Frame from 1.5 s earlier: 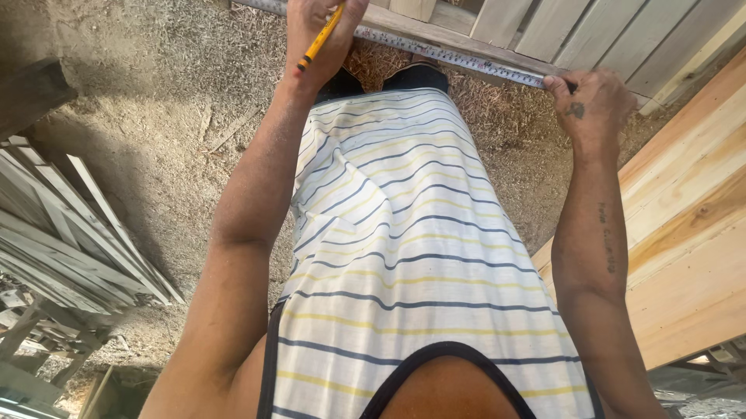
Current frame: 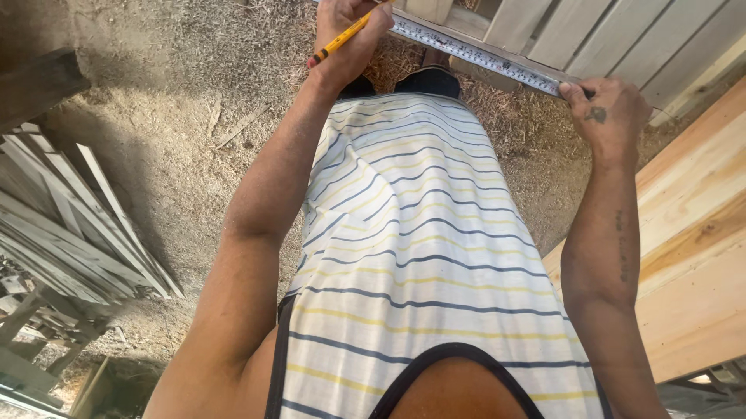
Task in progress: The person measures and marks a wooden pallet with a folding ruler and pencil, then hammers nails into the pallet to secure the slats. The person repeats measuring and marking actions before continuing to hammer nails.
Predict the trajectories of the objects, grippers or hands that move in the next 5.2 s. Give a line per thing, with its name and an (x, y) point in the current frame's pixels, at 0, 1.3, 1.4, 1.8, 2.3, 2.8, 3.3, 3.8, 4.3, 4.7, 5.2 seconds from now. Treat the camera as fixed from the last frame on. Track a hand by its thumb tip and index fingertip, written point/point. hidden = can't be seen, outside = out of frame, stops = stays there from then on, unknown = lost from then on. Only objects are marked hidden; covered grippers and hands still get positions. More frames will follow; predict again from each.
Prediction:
yellow pencil: (343, 37) (356, 34) (355, 27) (358, 19) (344, 45) hidden hidden hidden hidden outside (280, 14)
black tape measure: (472, 55) (464, 55) (461, 53) (464, 54) (458, 53) (439, 44) (481, 69) (494, 73) (500, 69) (445, 61) (423, 56)
left hand: (387, 9)/(393, 9) (399, 13)/(405, 17) (393, 16)/(399, 23) (397, 16)/(399, 30) (383, 8)/(388, 5) outside outside/(313, 4) (290, 1)/(303, 10) outside outside/(291, 3) (303, 0)/(312, 15)
right hand: (561, 86)/(570, 93) (550, 86)/(561, 85) (549, 86)/(557, 87) (550, 88)/(559, 88) (551, 87)/(560, 87) (551, 87)/(565, 95) (669, 139)/(670, 146) (664, 132)/(675, 133) (668, 137)/(674, 145) (602, 119)/(610, 131) (538, 96)/(551, 100)

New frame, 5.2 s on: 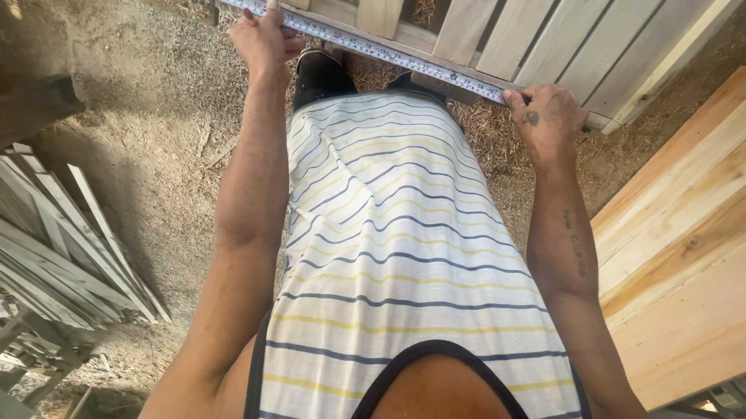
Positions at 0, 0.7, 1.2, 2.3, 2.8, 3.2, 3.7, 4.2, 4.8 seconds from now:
yellow pencil: (248, 14) (355, 61) (451, 103) (251, 24) (253, 24) (253, 21) (402, 79) (356, 32) (354, 32)
black tape measure: (390, 55) (371, 51) (469, 100) (446, 39) (462, 39) (456, 37) (445, 63) (498, 140) (503, 171)
left hand: (272, 1)/(281, 16) outside (471, 141)/(479, 50) (260, 24)/(247, 4) (261, 23)/(247, 9) (261, 25)/(255, 4) (412, 100)/(423, 47) (385, 24)/(390, 22) (385, 28)/(389, 33)
right hand: (505, 93)/(518, 99) (506, 100)/(515, 110) (499, 66)/(485, 65) (518, 64)/(512, 71) (515, 60)/(510, 68) (514, 63)/(508, 67) (474, 62)/(461, 58) (530, 111)/(518, 110) (515, 146)/(504, 148)

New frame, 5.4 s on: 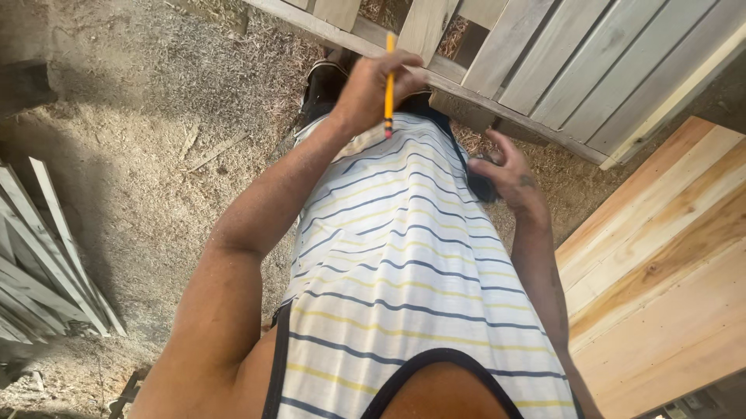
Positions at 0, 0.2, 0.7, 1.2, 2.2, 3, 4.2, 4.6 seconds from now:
yellow pencil: (389, 86) (420, 123) (292, 33) (352, 72) (359, 79) stops
black tape measure: (483, 179) (443, 134) (426, 75) (441, 81) (451, 88) stops
left hand: (420, 85)/(421, 66) (441, 138)/(445, 112) (305, 8)/(301, 12) (358, 55)/(364, 43) (366, 58)/(366, 65) (363, 57)/(363, 64) stops
right hand: (468, 161)/(487, 130) (429, 150)/(459, 100) (512, 118)/(518, 123) (517, 112)/(527, 113) stops

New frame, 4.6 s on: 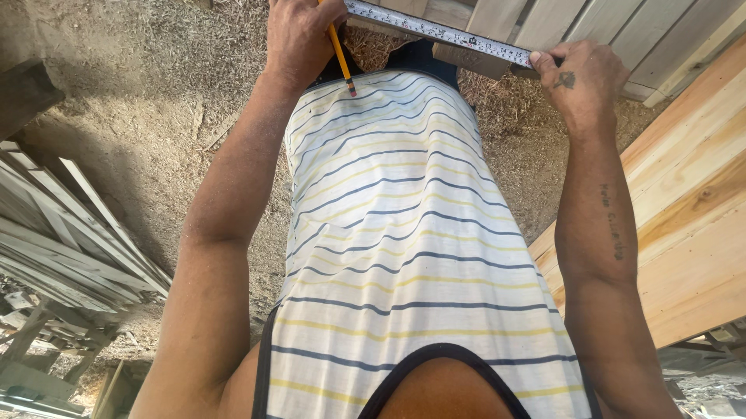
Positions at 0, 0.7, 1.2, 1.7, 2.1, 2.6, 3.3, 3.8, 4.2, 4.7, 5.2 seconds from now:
yellow pencil: (337, 47) (336, 48) (337, 47) (343, 51) (330, 38) (341, 6) (351, 8) (339, 12) (339, 9) (328, 73) (380, 105)
black tape measure: (443, 34) (442, 35) (442, 33) (445, 35) (447, 36) (451, 36) (453, 37) (427, 78) (419, 82) (431, 84) (412, 78)
left hand: (334, 17)/(336, 21) (334, 18)/(336, 22) (337, 18)/(338, 20) (354, 19)/outside outside/(384, 23) (389, 9)/(392, 16) (390, 7)/(390, 15) (375, 12)/(380, 15) (378, 11)/(378, 15) (353, 63)/(328, 57) (389, 79)/(391, 68)
right hand: (532, 56)/(540, 58) (532, 56)/(539, 59) (532, 57)/(538, 58) (533, 57)/(540, 57) (533, 55)/(540, 55) (534, 56)/(541, 57) (531, 57)/(538, 58) (512, 90)/(522, 93) (503, 97)/(512, 101) (521, 98)/(530, 104) (422, 114)/(394, 76)

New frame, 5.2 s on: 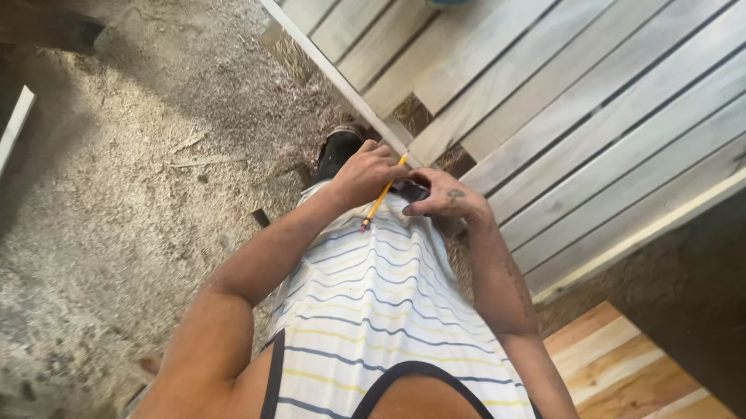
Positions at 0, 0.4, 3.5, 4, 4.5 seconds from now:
yellow pencil: (384, 192) outside hidden hidden hidden
black tape measure: (411, 189) (369, 43) hidden hidden hidden
claw hammer with wooden handle: hidden outside (398, 188) (394, 177) (357, 187)
left hand: (398, 181)/(402, 175) (349, 11)/(339, 20) (403, 199)/(397, 171) (393, 195)/(389, 162) (367, 204)/(354, 178)
right hand: (407, 211)/(400, 182) (364, 43)/(379, 36) unknown

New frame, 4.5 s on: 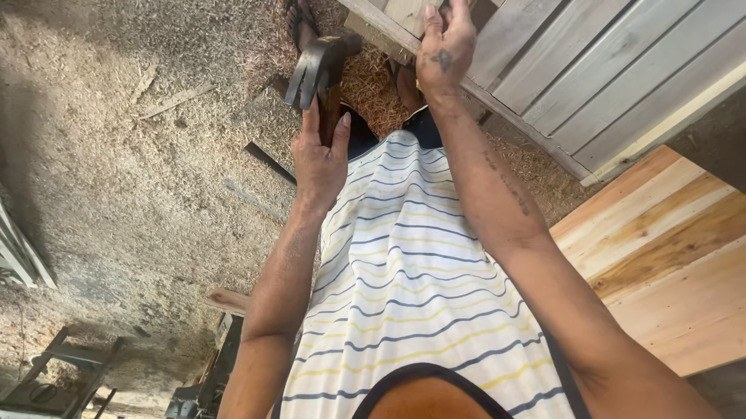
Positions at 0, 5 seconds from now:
claw hammer with wooden handle: (325, 93) (341, 6)
left hand: (347, 115)/(317, 80) (331, 26)/(314, 12)
right hand: (434, 1)/outside outside

